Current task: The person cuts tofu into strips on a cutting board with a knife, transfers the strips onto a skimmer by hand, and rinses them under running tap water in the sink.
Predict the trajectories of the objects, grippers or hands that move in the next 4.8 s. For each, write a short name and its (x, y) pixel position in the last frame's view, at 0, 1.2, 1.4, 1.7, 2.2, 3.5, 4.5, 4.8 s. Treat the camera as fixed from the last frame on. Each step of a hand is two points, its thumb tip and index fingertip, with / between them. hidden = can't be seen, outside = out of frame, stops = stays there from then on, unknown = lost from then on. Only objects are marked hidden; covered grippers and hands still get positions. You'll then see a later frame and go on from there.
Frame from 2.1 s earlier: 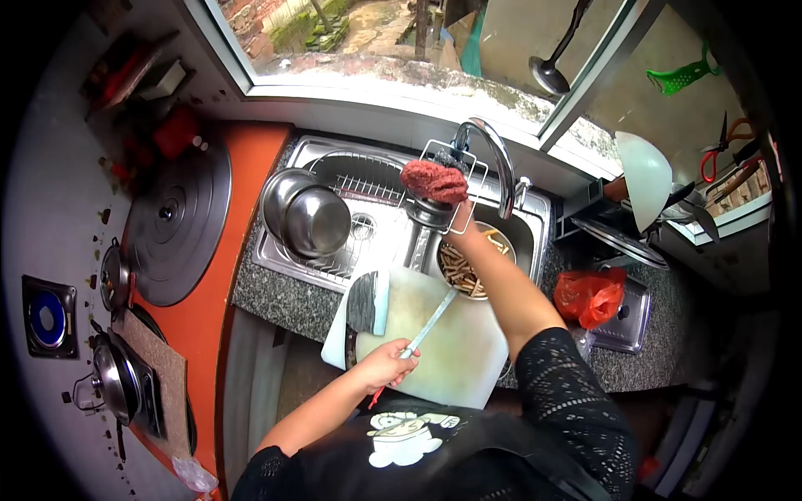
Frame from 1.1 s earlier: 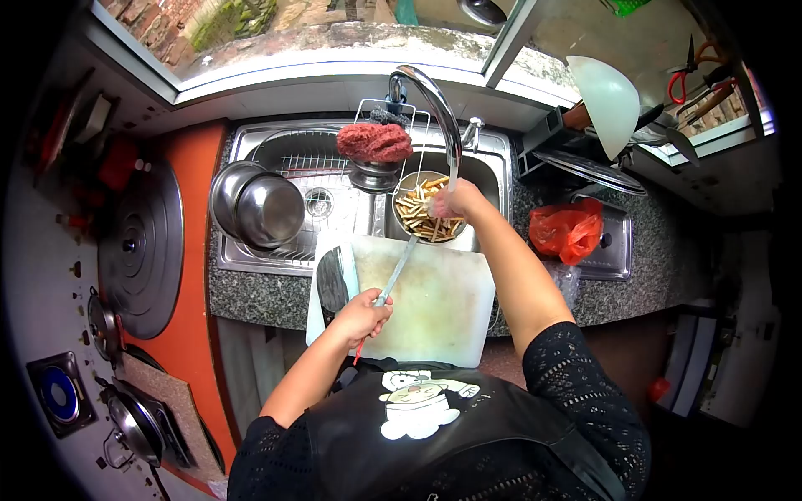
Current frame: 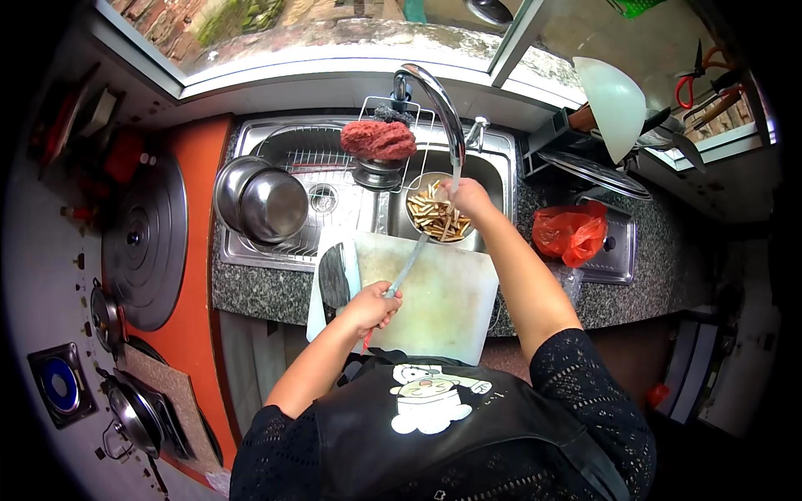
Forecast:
left hand: (400, 303)/(400, 298) (381, 188)/(387, 173) (408, 206)/(410, 201) (448, 198)/(451, 194) (462, 178)/(458, 197) (379, 219)/(357, 215) (347, 253)/(327, 252) (351, 257)/(332, 254)
right hand: (447, 186)/(443, 193) (499, 241)/(491, 237) (507, 258)/(497, 255) (509, 265)/(497, 262) (535, 267)/(522, 264) (513, 258)/(500, 255) (492, 265)/(485, 267) (469, 242)/(468, 235)

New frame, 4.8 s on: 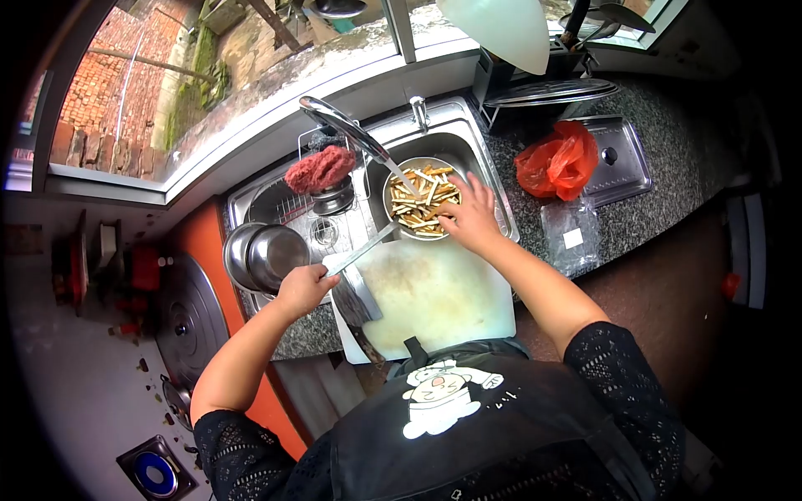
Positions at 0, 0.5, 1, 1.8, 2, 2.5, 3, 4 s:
long-handled metal skimmer with tofu strips: (421, 200) (409, 199) (409, 192) (394, 200) (390, 201) (401, 203) (434, 212) (415, 200)
left hand: (338, 279)/(324, 283) (333, 285)/(319, 292) (337, 285)/(324, 290) (332, 300)/(322, 308) (329, 300)/(320, 308) (327, 294)/(315, 300) (344, 293)/(331, 300) (349, 292)/(336, 297)
right hand: (444, 221)/(442, 215) (447, 192)/(445, 191) (478, 205)/(478, 204) (433, 205)/(433, 202) (452, 201)/(455, 198) (485, 212)/(488, 207) (493, 214)/(497, 209) (493, 220)/(495, 216)

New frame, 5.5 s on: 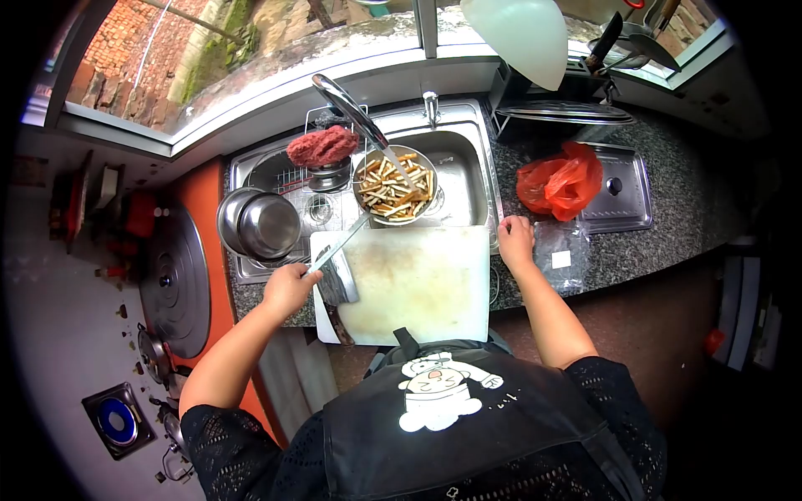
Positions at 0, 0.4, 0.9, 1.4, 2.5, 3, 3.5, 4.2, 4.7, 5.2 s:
long-handled metal skimmer with tofu strips: (393, 188) (411, 169) (403, 203) (316, 215) (294, 180) (296, 176) (306, 191) stops
left hand: (318, 274)/(307, 282) (337, 254)/(323, 262) (319, 288)/(309, 291) (269, 320)/(265, 331) (305, 258)/(302, 265) (312, 256)/(312, 262) (311, 278)/(308, 276) (306, 280)/(300, 279) (358, 232)/(350, 219) (324, 166)/(326, 152)
right hand: (500, 228)/(504, 225) (508, 232)/(511, 230) (497, 227)/(499, 224) (472, 230)/(475, 228) (486, 247)/(488, 245) (485, 244)/(487, 242) (487, 247)/(489, 244) (490, 251)/(492, 249) (424, 203)/(422, 197) (459, 212)/(463, 206)

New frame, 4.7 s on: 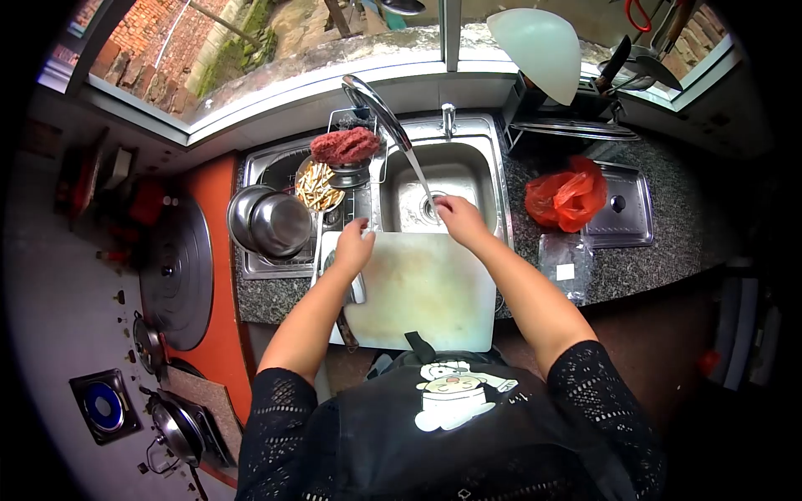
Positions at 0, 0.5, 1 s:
left hand: (371, 233)/(364, 220) (342, 167)/(344, 154) (501, 223)/(502, 206)
right hand: (439, 207)/(437, 203) (470, 220)/(474, 215) (586, 217)/(609, 188)

